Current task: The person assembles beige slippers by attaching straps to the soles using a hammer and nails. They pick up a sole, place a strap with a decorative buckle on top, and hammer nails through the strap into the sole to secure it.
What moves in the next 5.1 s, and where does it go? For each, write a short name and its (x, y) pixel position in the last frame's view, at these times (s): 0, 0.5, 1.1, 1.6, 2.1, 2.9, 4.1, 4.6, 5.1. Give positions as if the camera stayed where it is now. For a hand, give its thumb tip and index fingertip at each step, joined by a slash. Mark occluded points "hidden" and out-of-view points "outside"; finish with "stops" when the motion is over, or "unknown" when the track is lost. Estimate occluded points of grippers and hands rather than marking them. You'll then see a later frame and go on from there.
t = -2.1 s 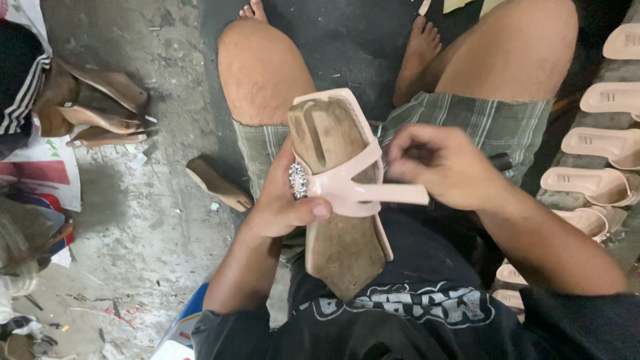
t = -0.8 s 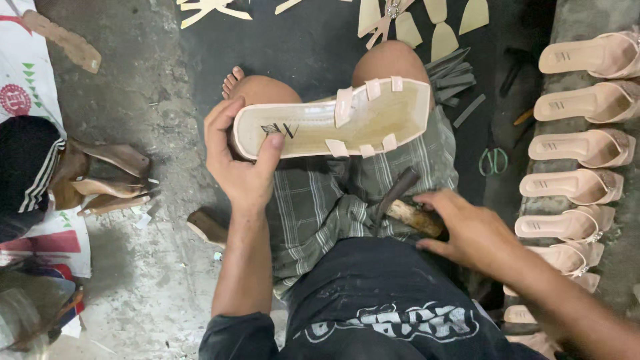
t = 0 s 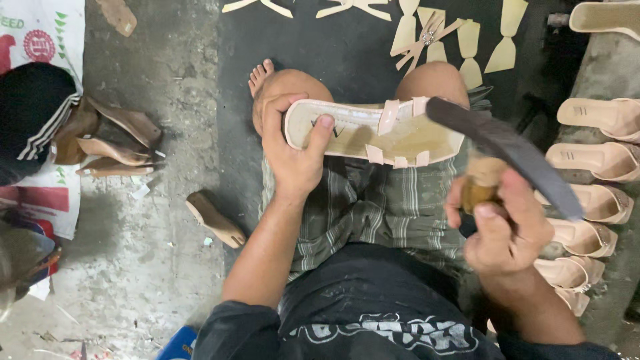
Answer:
beige slipper with rhinestone crossed straps: (373, 132) (379, 131) (379, 123) (377, 129) (376, 130) (372, 142) (374, 142) (348, 157) (343, 160)
light wooden shoe last: hidden hidden hidden hidden hidden (360, 120) (356, 122) (325, 138) (317, 136)
hammer with wooden handle: (487, 175) (440, 174) (418, 182) (493, 237) (501, 209) (575, 187) (434, 229) (450, 232) (450, 232)
left hand: (327, 117)/(302, 100) (329, 114)/(306, 99) (327, 105)/(305, 92) (331, 105)/(310, 93) (322, 112)/(303, 98) (316, 136)/(294, 119) (312, 139)/(287, 114) (308, 155)/(273, 135) (299, 148)/(265, 131)
right hand: (484, 202)/(491, 165) (453, 206)/(450, 172) (433, 210)/(424, 199) (477, 240)/(481, 214) (487, 237)/(503, 208) (531, 204)/(549, 161) (446, 253)/(444, 230) (473, 158)/(479, 159) (492, 154)/(493, 153)

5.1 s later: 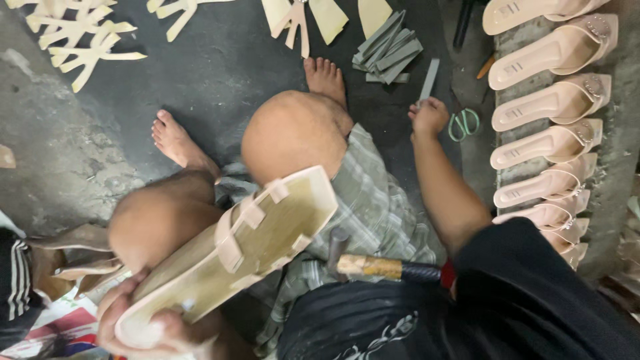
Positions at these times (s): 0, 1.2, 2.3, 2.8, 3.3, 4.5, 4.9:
beige slipper with rhinestone crossed straps: (230, 255) (230, 240) (84, 357) (150, 285) outside hidden hidden
light wooden shoe last: (185, 255) (231, 195) (254, 224) (264, 224) (273, 223) (193, 246) (195, 294)
hammer with wooden handle: (378, 267) (378, 267) (378, 267) (378, 267) (378, 267) (381, 204) (388, 208)
gray shank strip: (428, 82) (230, 269) hidden hidden hidden hidden hidden
left hand: (155, 310)/(121, 294) (207, 257)/(152, 261) outside/(35, 324) outside/(36, 256) (228, 257)/(221, 231) (161, 269)/(188, 259) (175, 305)/(180, 306)
right hand: (427, 85)/(428, 82) (261, 232)/(278, 192) (309, 266)/(240, 260) (305, 246)/(285, 222) outside (386, 199)/(384, 164) (389, 195)/(399, 164)

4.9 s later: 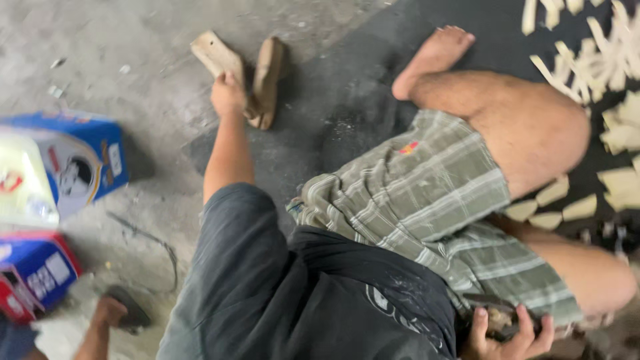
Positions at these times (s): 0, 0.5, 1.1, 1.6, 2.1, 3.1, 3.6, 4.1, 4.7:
hammer with wooden handle: (500, 320) outside hidden hidden hidden hidden hidden hidden (535, 279)
left hand: (230, 55)/(217, 56) (337, 183)/(334, 181) (452, 80)/(438, 71) (475, 62)/(454, 52) (416, 136)/(397, 127) unknown
right hand: (484, 307)/(519, 313) outside/(510, 351) (506, 287)/(489, 278) (537, 296)/(519, 289) (541, 154)/(524, 148) outside outside (509, 43)/(503, 38) (506, 283)/(534, 264)

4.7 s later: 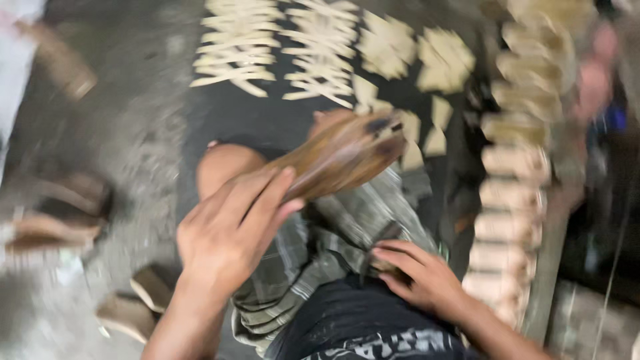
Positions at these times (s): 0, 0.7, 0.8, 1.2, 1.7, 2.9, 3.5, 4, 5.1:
hammer with wooden handle: (388, 262) (409, 266) stops
dark glossy wooden shoe last: (325, 162) (312, 198) (313, 199) (323, 193) (331, 183) (357, 240) (326, 264) (315, 264) (345, 250)
beige slipper sole: hidden (519, 138) (517, 136) (494, 121) (179, 263) (338, 225) (334, 226) (353, 220) (362, 199)
beige bow strap with C-shaped buckle: (409, 144) (409, 144) (409, 144) (409, 144) (409, 144) (409, 144) (409, 144) (409, 144) (456, 168)
left hand: (291, 207)/(279, 178) (379, 277)/(380, 233) (388, 293)/(386, 241) (405, 349)/(400, 257) (220, 264)/(215, 190) (313, 211)/(367, 210) (329, 226)/(316, 205) (327, 220)/(312, 200) (356, 209)/(336, 178)
right hand: (386, 278)/(380, 252) (481, 128)/(487, 127) (487, 124)/(492, 124) (483, 153)/(494, 151) (336, 233)/(331, 198) (377, 170)/(372, 160) (398, 222)/(398, 200) (401, 237)/(405, 223) (456, 169)/(466, 163)

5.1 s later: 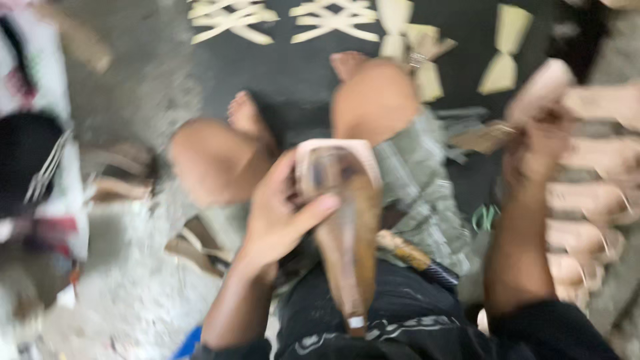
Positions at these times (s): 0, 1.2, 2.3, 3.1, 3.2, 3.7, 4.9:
dark glossy wooden shoe last: (345, 230) (340, 262) (373, 252) (349, 252) (340, 262) (309, 294) (293, 269)
beige slipper sole: (338, 190) (338, 232) (367, 220) (345, 221) (336, 231) (302, 254) (280, 237)
beige bow strap with C-shaped buckle: (525, 112) (330, 247) (358, 238) (343, 237) (338, 252) (321, 294) (298, 244)
left hand: (331, 202)/(316, 157) (301, 248)/(313, 183) (305, 210)/(315, 206) (289, 221)/(291, 209) (290, 240)/(290, 219) (313, 286)/(324, 233) (266, 252)/(288, 194)
right hand: (523, 114)/(542, 103) (397, 209)/(396, 198) (429, 199)/(432, 193) (399, 201)/(407, 200) (388, 216)/(396, 212) (382, 247)/(383, 236) (356, 212)/(343, 215)

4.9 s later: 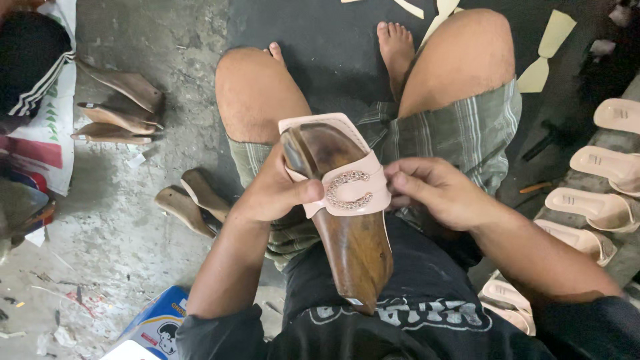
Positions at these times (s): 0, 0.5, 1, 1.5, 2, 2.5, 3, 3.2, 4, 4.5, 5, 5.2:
hammer with wooden handle: hidden (453, 183) hidden hidden hidden hidden hidden hidden (427, 209) outside (478, 165) (509, 186)
dark glossy wooden shoe last: (342, 215) (341, 262) (427, 248) (434, 276) hidden hidden hidden hidden hidden hidden hidden hidden
beige slipper sole: (333, 180) (327, 215) (403, 208) (448, 211) (416, 171) (412, 181) (414, 181) (410, 181) (365, 106) (372, 113) (370, 111) (370, 107)
beige bow strap with C-shaped buckle: (350, 190) (358, 266) (418, 201) (467, 229) (416, 177) (411, 184) (412, 183) (412, 180) (409, 102) stops
left hand: (323, 189)/(343, 139) (323, 268)/(351, 208) (393, 179)/(387, 166) (426, 244)/(409, 212) (420, 220)/(411, 163) (420, 222)/(406, 164) (381, 187)/(387, 138) (402, 186)/(393, 140) (309, 113)/(270, 71) (316, 112)/(285, 95) (315, 108)/(286, 94) (316, 104)/(288, 91)
right hand: (400, 175)/(380, 180) (374, 242)/(353, 225) (440, 110)/(426, 134) (538, 133)/(495, 168) (455, 174)/(441, 136) (433, 183)/(436, 142) (429, 194)/(427, 149) (425, 195)/(430, 145) (436, 234)/(445, 200) (625, 271)/(564, 200) (474, 184)/(463, 172) (489, 186)/(469, 176)

